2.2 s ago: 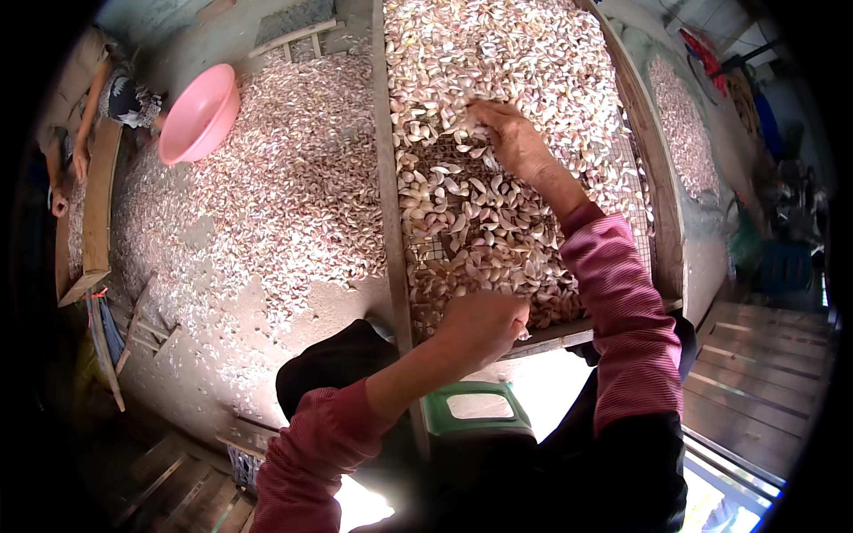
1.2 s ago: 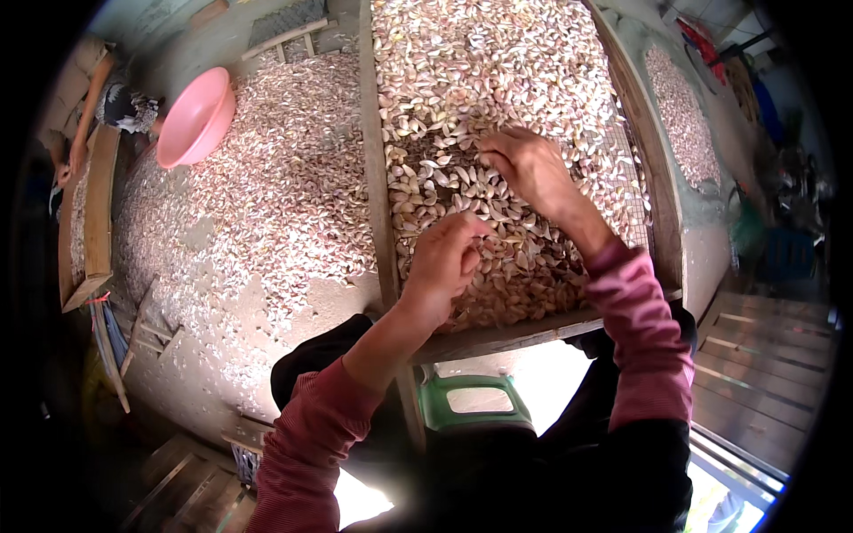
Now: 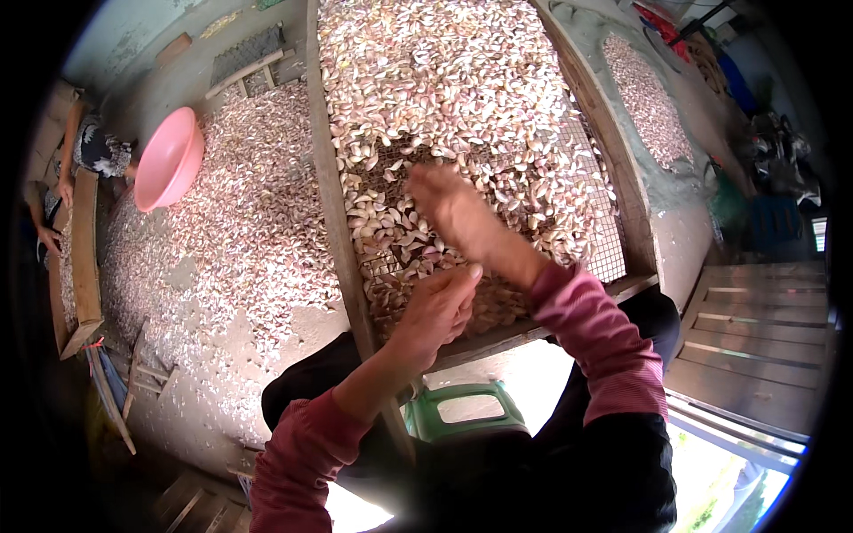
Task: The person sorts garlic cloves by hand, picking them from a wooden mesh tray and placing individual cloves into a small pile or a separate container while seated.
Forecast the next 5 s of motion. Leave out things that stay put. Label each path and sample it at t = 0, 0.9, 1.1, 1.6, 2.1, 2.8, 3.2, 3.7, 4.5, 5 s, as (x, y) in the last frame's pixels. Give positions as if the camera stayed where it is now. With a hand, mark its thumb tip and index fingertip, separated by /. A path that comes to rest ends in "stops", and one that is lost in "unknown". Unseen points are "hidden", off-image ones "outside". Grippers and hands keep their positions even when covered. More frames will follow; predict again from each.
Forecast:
left hand: (477, 268)/(466, 302) (509, 309)/(492, 337) (509, 309)/(492, 336) (504, 313)/(495, 332) (507, 314)/(496, 331) (520, 316)/(494, 334) (518, 317)/(492, 338) (520, 316)/(496, 334) (512, 295)/(500, 321) (506, 290)/(499, 318)
right hand: (435, 200)/(413, 185) (457, 146)/(446, 140) (468, 146)/(457, 140) (472, 234)/(468, 223) (474, 178)/(470, 171) (442, 131)/(428, 129) (434, 165)/(424, 159) (435, 187)/(427, 183) (393, 190)/(382, 186) (420, 191)/(411, 183)

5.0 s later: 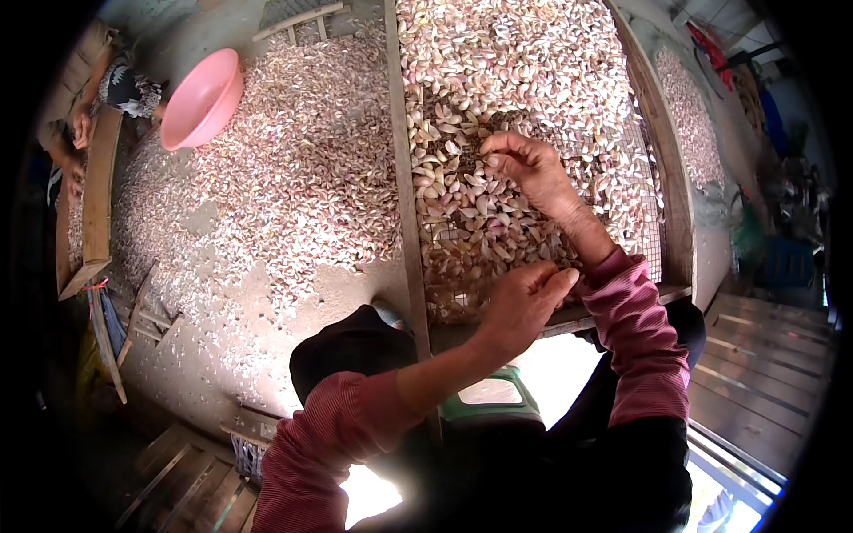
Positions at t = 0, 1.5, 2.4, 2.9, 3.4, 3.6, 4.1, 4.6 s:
handful of garlic cloves: hidden hidden hidden hidden (479, 260) (457, 234) (470, 245) (474, 251)
left hand: (571, 273)/(556, 301) (546, 265)/(533, 308) (581, 299)/(552, 333) (510, 220)/(516, 266) (466, 206)/(482, 238) (446, 187)/(459, 208) (480, 203)/(486, 208) (489, 208)/(491, 213)
right hand: (489, 162)/(480, 152) (465, 162)/(462, 156) (475, 156)/(469, 149) (489, 148)/(482, 148) (422, 201)/(412, 171) (489, 268)/(469, 249) (577, 184)/(571, 177) (582, 178)/(575, 172)

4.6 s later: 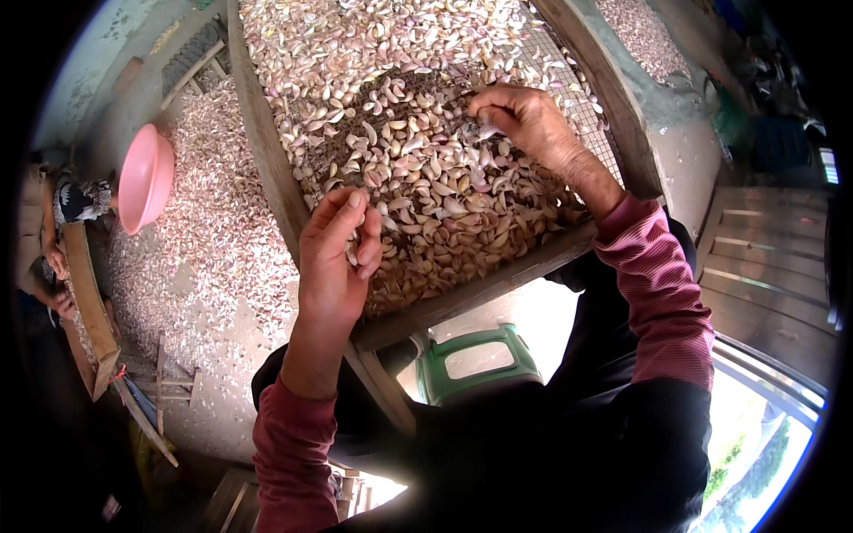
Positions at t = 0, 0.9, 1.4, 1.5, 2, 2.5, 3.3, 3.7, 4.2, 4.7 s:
handful of garlic cloves: (353, 245) (312, 229) (290, 220) (290, 222) (285, 222) (275, 220) (278, 221) (293, 231) (292, 224) (264, 233)
left hand: (353, 196)/(361, 199) (308, 182)/(316, 180) (279, 169)/(289, 171) (279, 171)/(289, 173) (272, 172)/(281, 169) (261, 169)/(271, 170) (264, 170)/(270, 168) (286, 182)/(290, 180) (281, 178)/(287, 175) (250, 185)/(254, 183)
right hand: (481, 114)/(471, 110) (446, 173)/(439, 166) (417, 183)/(414, 179) (436, 186)/(432, 183) (448, 191)/(450, 189) (407, 200)/(384, 162) (380, 137)/(372, 130) (379, 168)/(368, 160) (322, 166)/(303, 132) (328, 126)/(317, 93)

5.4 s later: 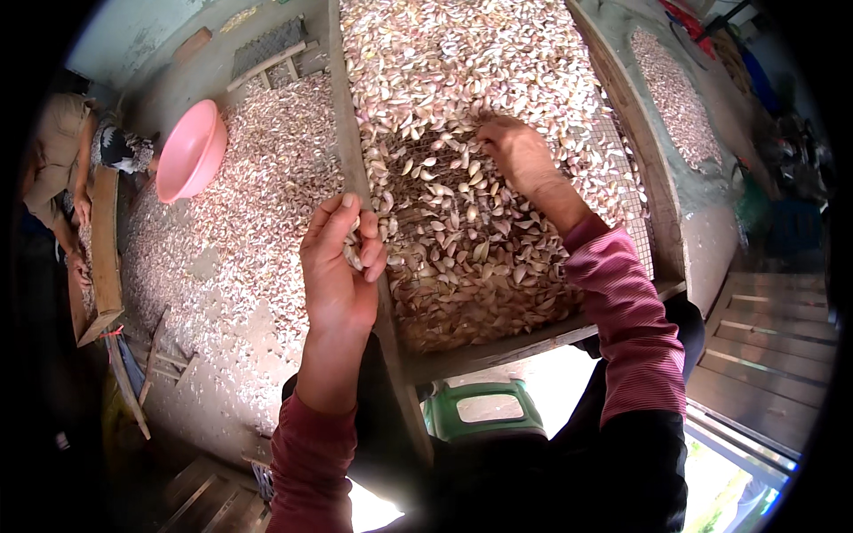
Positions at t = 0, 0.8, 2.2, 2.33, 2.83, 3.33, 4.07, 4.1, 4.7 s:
handful of garlic cloves: (353, 248) (425, 279) (430, 257) (424, 266) (426, 270) (426, 264) (392, 256) (394, 256) (419, 265)
left hand: (349, 200)/(352, 200) (434, 237)/(435, 237) (431, 232)/(435, 231) (432, 237)/(433, 229) (432, 241)/(438, 234) (429, 235)/(435, 233) (384, 207)/(402, 214) (396, 211)/(411, 222) (512, 292)/(521, 288)
right hand: (489, 143)/(484, 135) (477, 211)/(469, 198) (515, 182)/(509, 176) (533, 154)/(527, 146) (519, 176)/(514, 167) (517, 160)/(514, 155) (492, 124)/(476, 116) (487, 128)/(474, 120) (465, 151)/(464, 142)

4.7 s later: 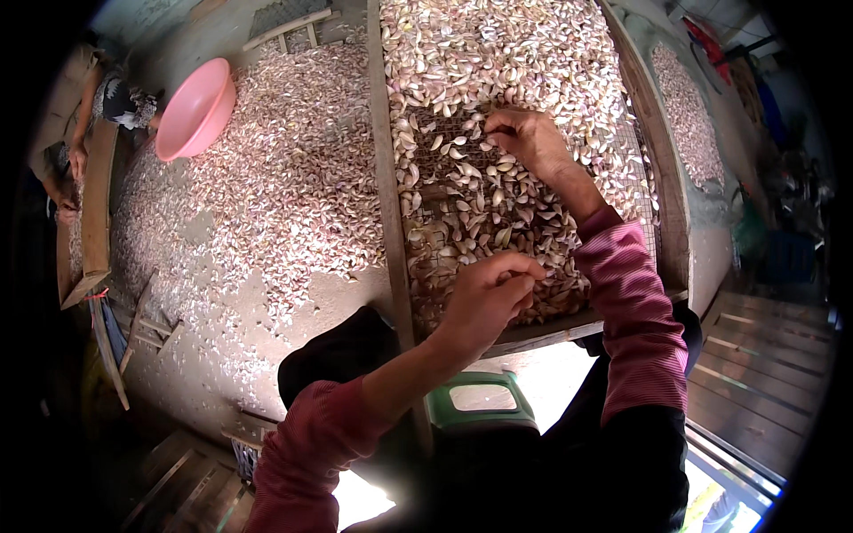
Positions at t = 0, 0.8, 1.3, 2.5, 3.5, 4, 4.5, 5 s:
handful of garlic cloves: (445, 244) (472, 258) hidden hidden hidden hidden hidden hidden
left hand: (533, 281)/(542, 278) (480, 223)/(487, 226) (463, 213)/(473, 218) (547, 312)/(547, 320) (547, 308)/(547, 320) (556, 313)/(557, 318) (543, 319)/(541, 324) (550, 331)/(547, 339)
right hand: (490, 137)/(490, 128) (487, 151)/(480, 140) (461, 137)/(450, 129) (477, 178)/(454, 170) (493, 184)/(482, 171) (446, 156)/(446, 153) (428, 215)/(421, 204) (509, 212)/(500, 198)

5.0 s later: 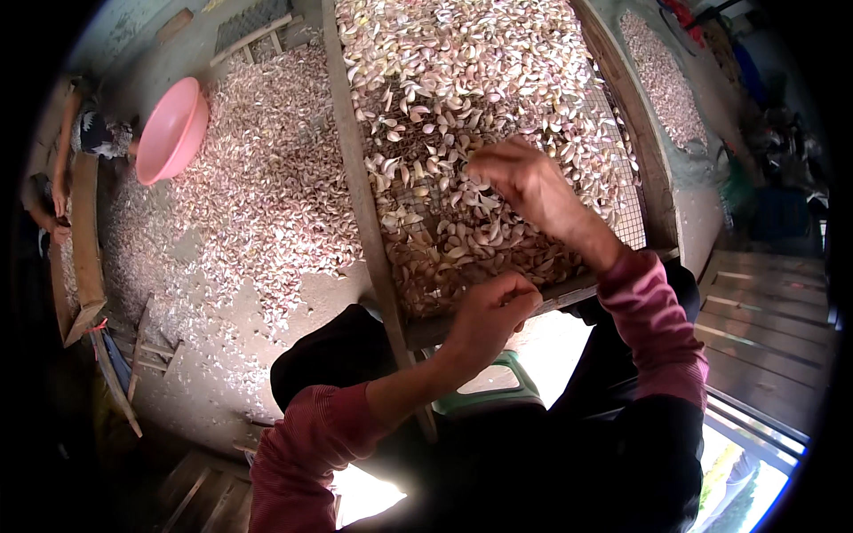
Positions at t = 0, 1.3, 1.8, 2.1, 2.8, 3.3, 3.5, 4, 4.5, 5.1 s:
pale garlic clove: hidden hidden hidden hidden hidden (402, 76) (414, 228) hidden hidden hidden
left hand: (536, 300)/(535, 308) (547, 302)/(545, 311) (551, 308)/(549, 316) (548, 303)/(547, 310) (550, 298)/(548, 309) (477, 232)/(491, 245) (407, 195)/(446, 212) (520, 258)/(521, 275) (501, 237)/(501, 256) (495, 232)/(497, 262)
right hand: (480, 186)/(469, 173) (465, 116)/(457, 117) (477, 96)/(452, 86) (450, 96)/(435, 91) (407, 95)/(398, 96) (411, 89)/(404, 85) (429, 187)/(419, 170) (430, 117)/(420, 111) (406, 123)/(404, 121) (444, 158)/(434, 122)

